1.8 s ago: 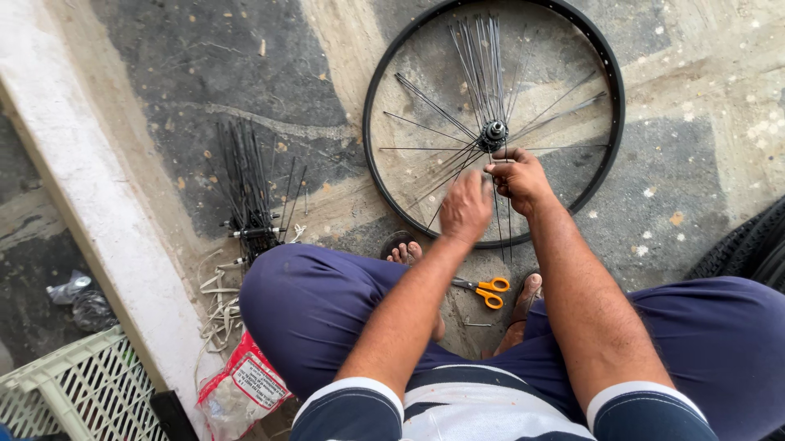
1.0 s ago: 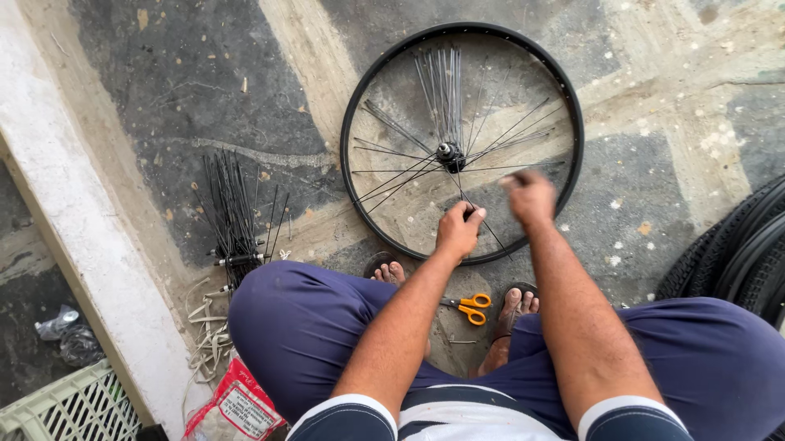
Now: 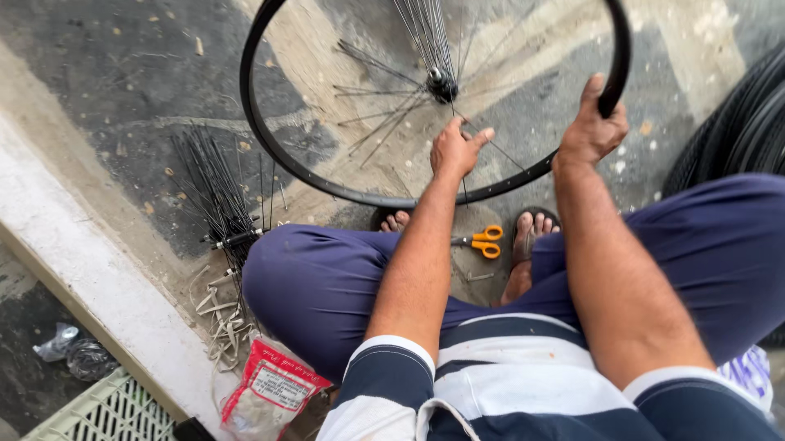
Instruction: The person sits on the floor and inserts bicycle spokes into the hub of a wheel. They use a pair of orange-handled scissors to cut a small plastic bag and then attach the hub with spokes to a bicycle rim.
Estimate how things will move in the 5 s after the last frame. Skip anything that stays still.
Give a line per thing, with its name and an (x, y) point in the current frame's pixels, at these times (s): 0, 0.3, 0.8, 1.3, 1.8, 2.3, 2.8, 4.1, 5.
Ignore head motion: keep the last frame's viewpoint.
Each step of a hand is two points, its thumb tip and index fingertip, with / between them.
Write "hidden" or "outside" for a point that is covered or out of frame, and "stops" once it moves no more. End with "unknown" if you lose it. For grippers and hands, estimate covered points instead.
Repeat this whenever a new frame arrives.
black bicycle rim: (435, 67) (467, 69) (522, 92) (555, 119) (572, 142) (560, 133) (555, 134) (553, 129) (546, 125)
right hand: (602, 58)/(592, 96) (643, 57)/(620, 102) (676, 47)/(648, 60) outside/(708, 16) outside/(706, 12) (699, 38)/(681, 17) (679, 47)/(643, 28) (670, 54)/(626, 38) (672, 62)/(635, 42)

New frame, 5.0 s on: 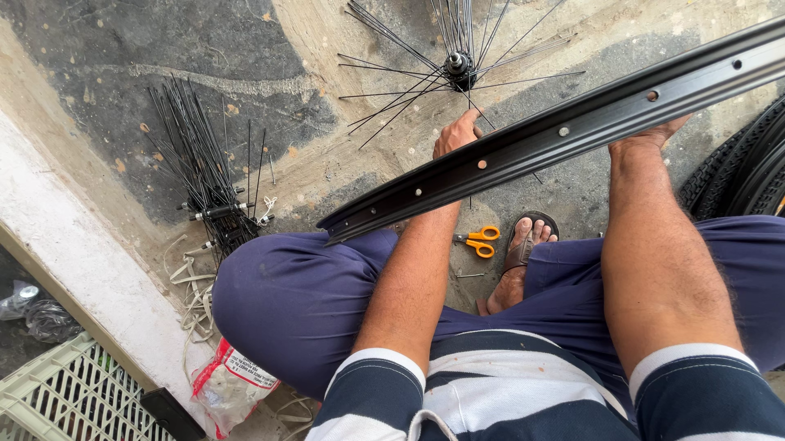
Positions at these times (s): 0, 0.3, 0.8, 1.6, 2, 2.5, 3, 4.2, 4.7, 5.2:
black bicycle rim: (564, 130) (560, 108) (566, 126) (560, 108) (564, 124) (577, 100) (575, 113) hidden (602, 154) (598, 161)
right hand: (714, 82)/(676, 52) (695, 51)/(660, 77) (720, 71)/(668, 53) (696, 47)/(663, 56) (745, 54)/(696, 40) (766, 7)/(766, 3) outside unknown

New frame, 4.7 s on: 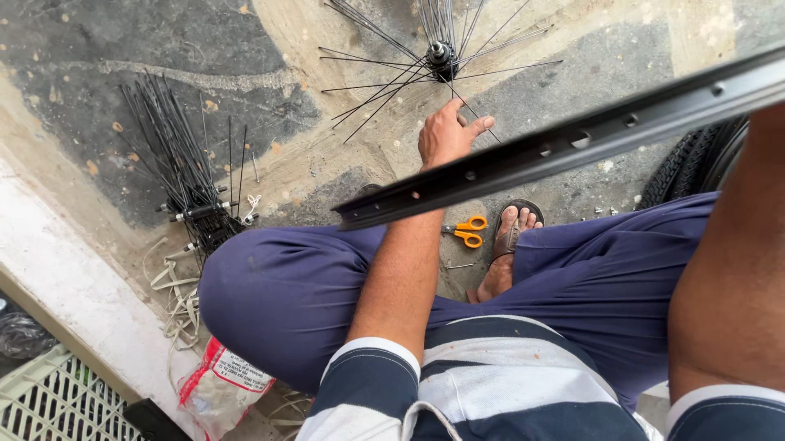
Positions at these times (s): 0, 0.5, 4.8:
left hand: (494, 123)/(466, 106) (494, 125)/(465, 106) (490, 183)/(480, 132)

